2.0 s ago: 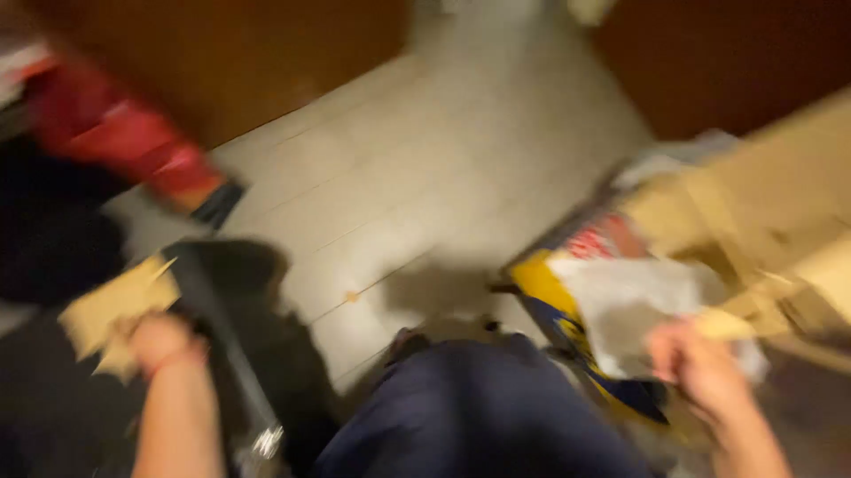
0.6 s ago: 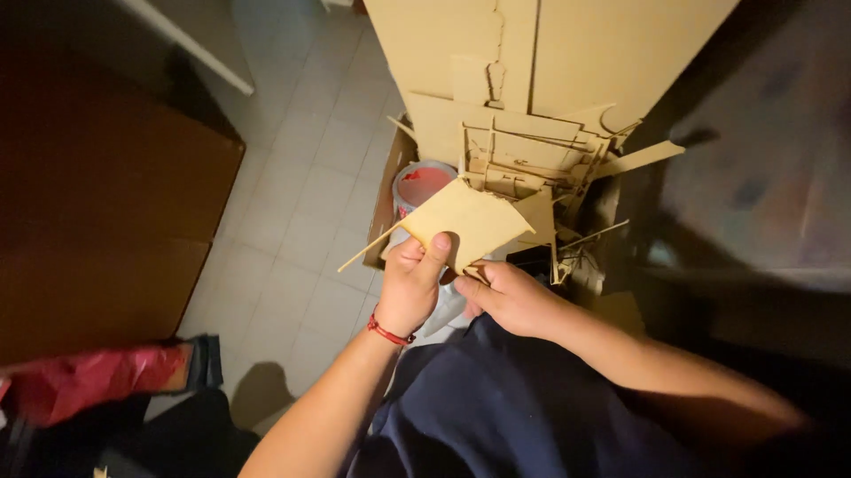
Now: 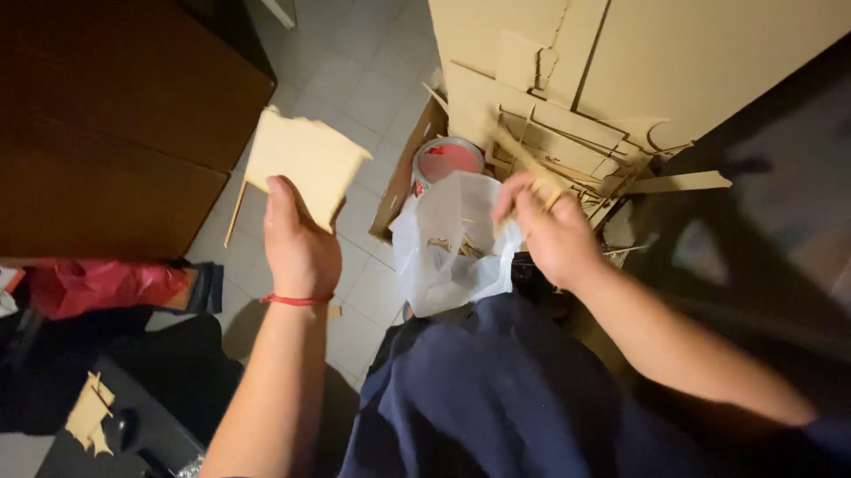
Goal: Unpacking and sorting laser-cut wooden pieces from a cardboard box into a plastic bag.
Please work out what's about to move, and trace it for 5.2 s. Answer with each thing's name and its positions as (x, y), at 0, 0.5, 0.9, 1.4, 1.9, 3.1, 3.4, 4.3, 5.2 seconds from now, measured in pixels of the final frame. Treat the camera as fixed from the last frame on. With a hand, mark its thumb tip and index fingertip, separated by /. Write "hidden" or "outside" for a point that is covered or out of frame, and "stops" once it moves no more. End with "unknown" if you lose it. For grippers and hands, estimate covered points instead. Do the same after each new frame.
flat square wooden piece: (303, 162) (453, 271) (437, 230) (399, 207) (411, 239) (472, 227) (485, 245) (499, 251) (449, 262)
small bunch of wooden offcuts: (535, 175) (536, 223) (507, 222) (485, 225) (494, 211) hidden hidden hidden hidden
white plastic bag: (452, 242) (452, 242) (452, 242) (452, 242) (452, 242) (470, 234) (450, 251) (450, 240) (465, 232)
left hand: (282, 173)/(308, 160) (435, 263)/(443, 261) (405, 215)/(419, 217) (382, 205)/(407, 195) (392, 234)/(410, 225) (462, 228)/(463, 242) (471, 248)/(463, 266) (480, 264)/(475, 282) (417, 296)/(425, 256)
right hand: (514, 193)/(495, 200) (522, 222)/(516, 213) (483, 239)/(475, 192) (488, 211)/(466, 225) (506, 180)/(503, 206) (538, 260)/(556, 224) (517, 256)/(536, 211) (510, 236)/(500, 234) (467, 265)/(475, 272)

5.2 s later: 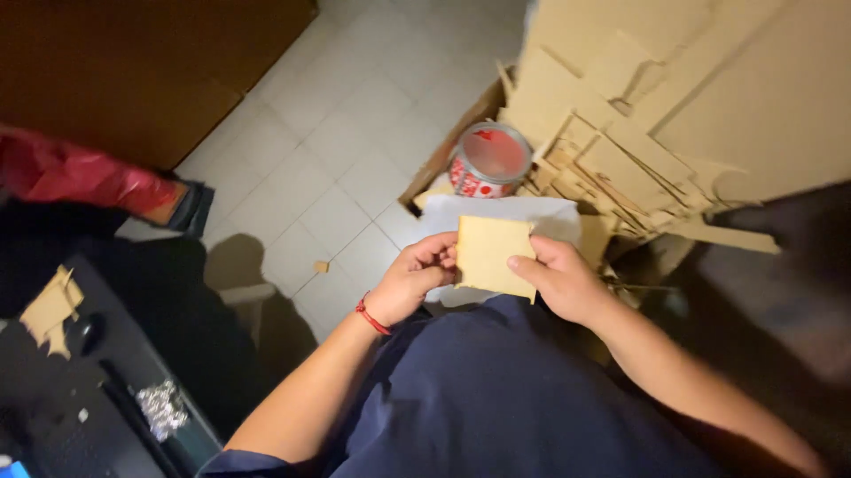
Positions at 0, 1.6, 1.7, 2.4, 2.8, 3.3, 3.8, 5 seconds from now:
flat square wooden piece: (495, 255) hidden hidden hidden hidden hidden hidden (145, 268)
thin wooden lattice frame: hidden hidden hidden (602, 275) (609, 247) (623, 246) (609, 261) (571, 227)
right hand: (512, 262)/(517, 271) (456, 364)/(458, 355) (471, 369)/(475, 364) (649, 302)/(637, 299) (640, 253)/(644, 268) (690, 259)/(681, 268) (689, 278)/(685, 298) (606, 240)/(612, 217)

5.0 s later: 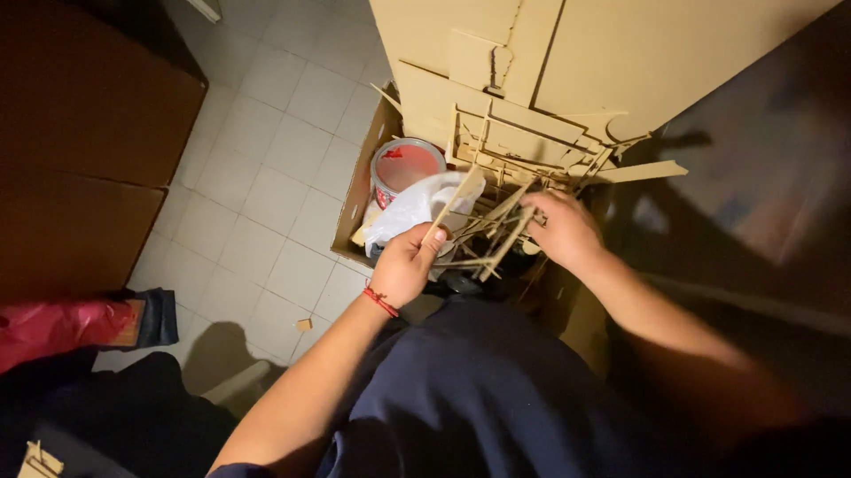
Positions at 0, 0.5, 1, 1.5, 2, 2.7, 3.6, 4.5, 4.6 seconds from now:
thin wooden lattice frame: (485, 223) (485, 231) (486, 224) (483, 235) (494, 187) (534, 172) (481, 136) (522, 203) (513, 210)
black plastic bag: (459, 276) hidden hidden hidden hidden (396, 212) (423, 206) (457, 229) (457, 229)
left hand: (442, 232)/(448, 241) (399, 214)/(408, 224) (481, 239)/(492, 249) (495, 278)/(506, 264) (485, 198)/(493, 175) (466, 238)/(443, 183) (518, 250)/(518, 248) (429, 263)/(419, 268) (408, 272)/(403, 272)
right hand: (524, 221)/(522, 197) (586, 206)/(574, 181) (500, 220)/(517, 169) (480, 256)/(465, 222) (525, 176)/(535, 169) (608, 180)/(591, 196) (574, 170)/(548, 167) (601, 196)/(578, 200) (591, 196)/(572, 202)

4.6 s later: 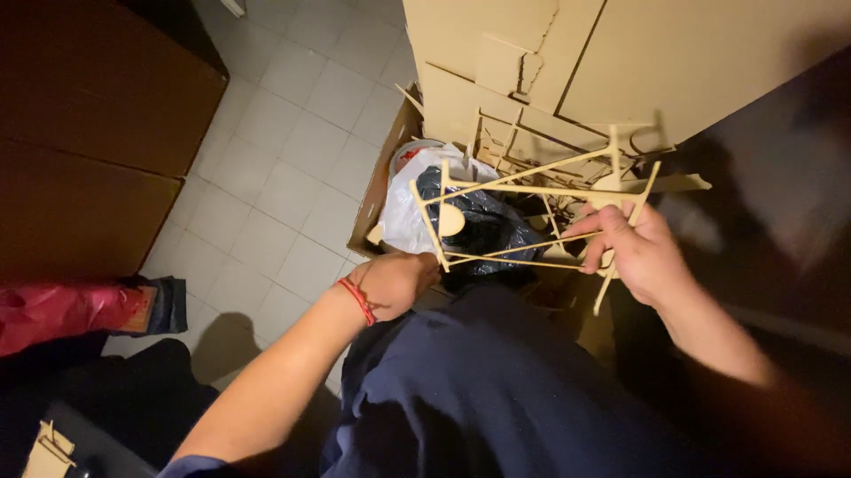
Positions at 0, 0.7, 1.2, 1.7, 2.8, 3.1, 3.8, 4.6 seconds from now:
thin wooden lattice frame: (532, 212) (521, 248) (511, 263) (531, 247) (529, 242) (587, 227) (491, 249) (520, 241)
left hand: (423, 269)/(417, 269) (408, 230)/(454, 220) (432, 252)/(423, 291) (421, 219)/(401, 241) (432, 233)/(426, 270) (345, 195)/(366, 232) (429, 217)/(465, 224) (415, 236)/(428, 214)
right hand: (611, 202)/(591, 207) (592, 232)/(571, 238) (583, 242)/(562, 250) (591, 257)/(575, 266) (592, 230)/(572, 234) (645, 222)/(624, 231) (481, 258)/(469, 254) (544, 235)/(525, 247)

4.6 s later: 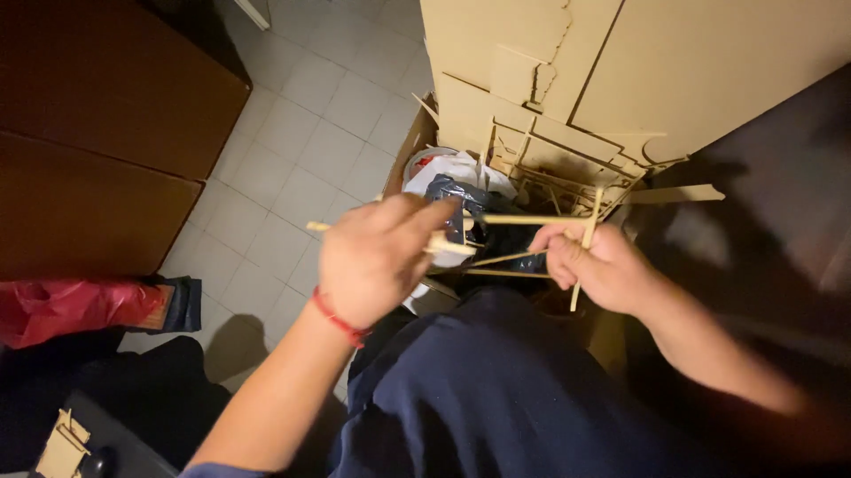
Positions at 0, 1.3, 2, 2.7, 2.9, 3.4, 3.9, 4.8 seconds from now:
thin wooden lattice frame: (532, 242) (501, 245) (563, 243) (527, 241) (563, 236) (529, 248) (513, 235) (494, 268)
left hand: (430, 233)/(443, 212) (513, 261)/(464, 264) (396, 200)/(410, 201) (416, 187)/(444, 231) (330, 182)/(358, 213) (483, 233)/(472, 246) (514, 222)/(509, 214) (493, 237)/(483, 274)
right hand: (556, 237)/(537, 249) (514, 245)/(515, 259) (626, 206)/(604, 208) (591, 217)/(565, 225) (614, 216)/(586, 221) (562, 217)/(535, 228) (559, 186)/(529, 196) (504, 251)/(491, 258)

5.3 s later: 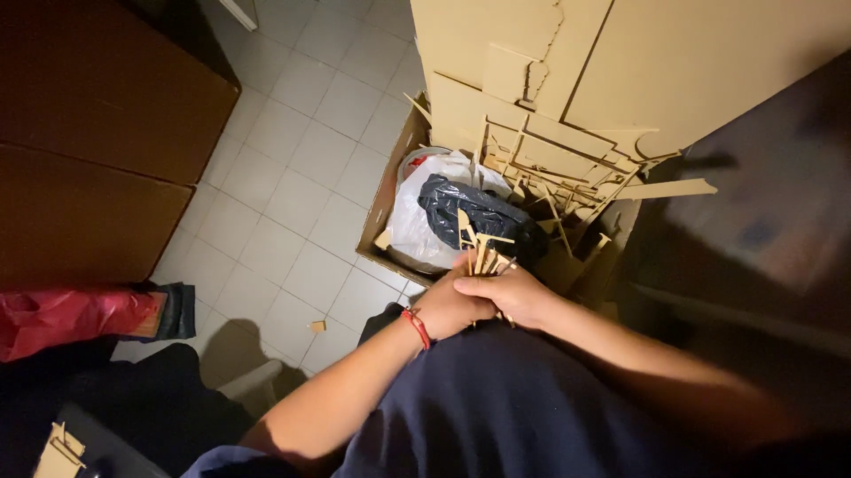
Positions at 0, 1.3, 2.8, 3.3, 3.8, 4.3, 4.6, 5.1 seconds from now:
white plastic bag: (423, 212) (423, 212) (447, 200) (476, 213) (432, 250) (419, 244) (430, 254) (412, 240)
thin wooden lattice frame: (485, 266) (575, 255) (545, 298) (563, 306) (554, 288) (437, 272) (423, 300) (516, 267)
black plastic bag: (479, 216) (490, 230) (520, 279) stops
left hand: (506, 296)/(494, 275) (469, 241)/(460, 239) (479, 243)/(475, 232) (457, 211)/(447, 211) (377, 269)/(380, 256) (420, 289)/(406, 279) (413, 276)/(392, 269) (380, 271)/(378, 217)
right hand: (458, 286)/(456, 268) (553, 261)/(552, 248) (526, 303)/(533, 305) (542, 302)/(547, 308) (536, 293)/(527, 287) (440, 276)/(438, 279) (431, 311)/(431, 304) (492, 283)/(501, 270)

